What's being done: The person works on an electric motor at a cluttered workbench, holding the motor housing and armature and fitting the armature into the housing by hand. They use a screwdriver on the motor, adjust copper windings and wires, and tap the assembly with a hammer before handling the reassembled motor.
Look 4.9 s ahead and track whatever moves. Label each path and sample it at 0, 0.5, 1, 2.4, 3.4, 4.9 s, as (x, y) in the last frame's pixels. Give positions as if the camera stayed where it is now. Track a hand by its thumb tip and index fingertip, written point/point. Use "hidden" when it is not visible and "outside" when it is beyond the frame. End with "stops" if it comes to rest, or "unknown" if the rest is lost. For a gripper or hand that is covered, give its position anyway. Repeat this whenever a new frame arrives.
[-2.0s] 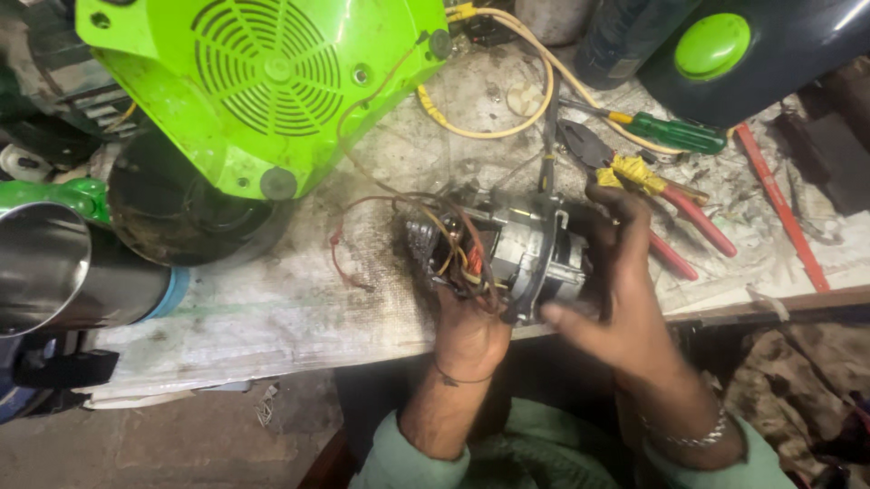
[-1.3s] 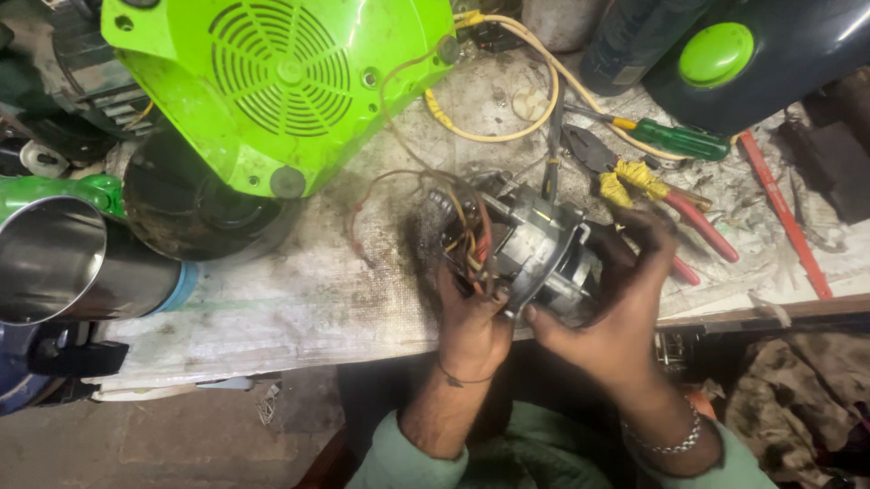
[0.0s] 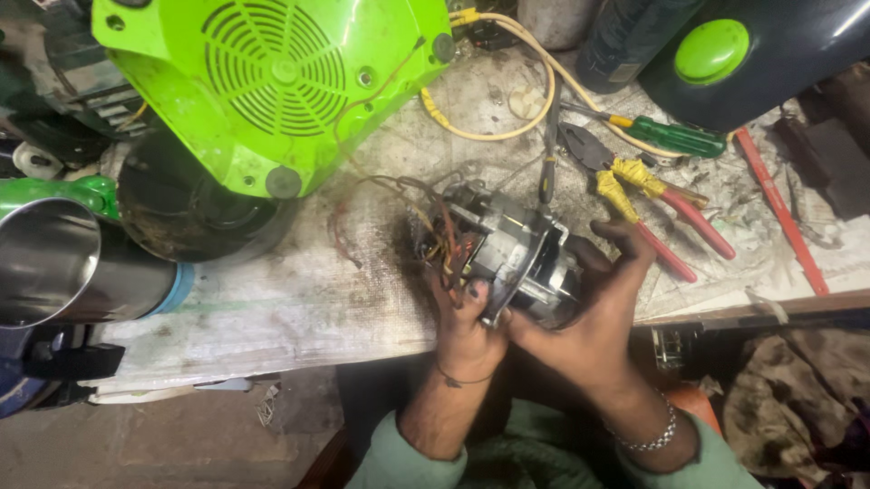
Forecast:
electric motor with wires: (500, 257) (502, 257) (503, 263) (473, 197) (474, 206) (471, 230)
pliers with red and yellow handles: (632, 186) (632, 186) (632, 186) (640, 285) (588, 270) (604, 241)
left hand: (481, 286)/(474, 224) (484, 287)/(465, 230) (487, 290)/(462, 232) (515, 239)/(441, 133) (519, 239)/(433, 150) (509, 245)/(460, 177)
right hand: (508, 308)/(608, 221) (517, 311)/(615, 228) (526, 319)/(609, 222) (643, 333)/(685, 250) (595, 296)/(597, 218) (621, 301)/(643, 198)

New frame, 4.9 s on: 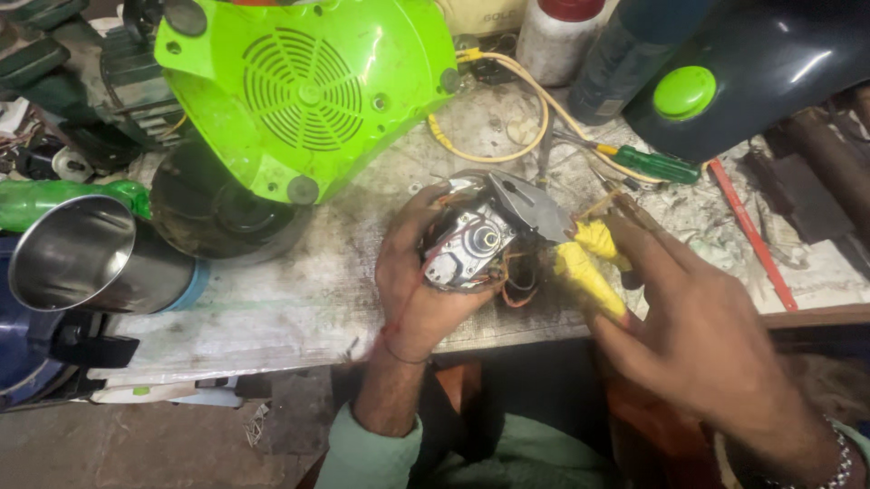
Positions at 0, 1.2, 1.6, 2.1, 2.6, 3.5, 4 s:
electric motor with wires: (469, 244) (479, 230) (490, 243) (498, 247) (498, 245) (500, 252) (509, 254)
pliers with red and yellow handles: (593, 258) (644, 216) stops
left hand: (504, 261)/(460, 195) (473, 254)/(443, 197) (494, 277)/(468, 214) (495, 282)/(473, 210) (495, 283)/(470, 214) (497, 284)/(480, 214) (527, 289)/(496, 221)
right hand: (609, 317)/(628, 219) (594, 248)/(625, 190) (522, 295)/(574, 202) (519, 300)/(597, 195) (517, 299)/(599, 195) (516, 306)/(602, 205) (536, 301)/(604, 203)

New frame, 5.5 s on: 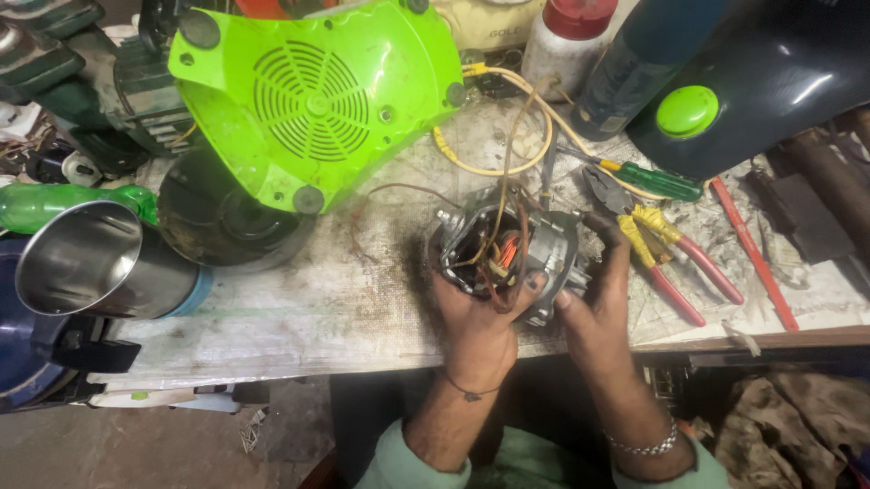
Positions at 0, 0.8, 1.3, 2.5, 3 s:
left hand: (540, 279)/(479, 222) (534, 277)/(481, 222) (531, 278)/(479, 222) (521, 278)/(473, 227) (521, 279)/(478, 223)
right hand: (552, 293)/(591, 215) (539, 306)/(594, 217) (544, 298)/(594, 215) (532, 308)/(594, 221) (533, 310)/(593, 221)

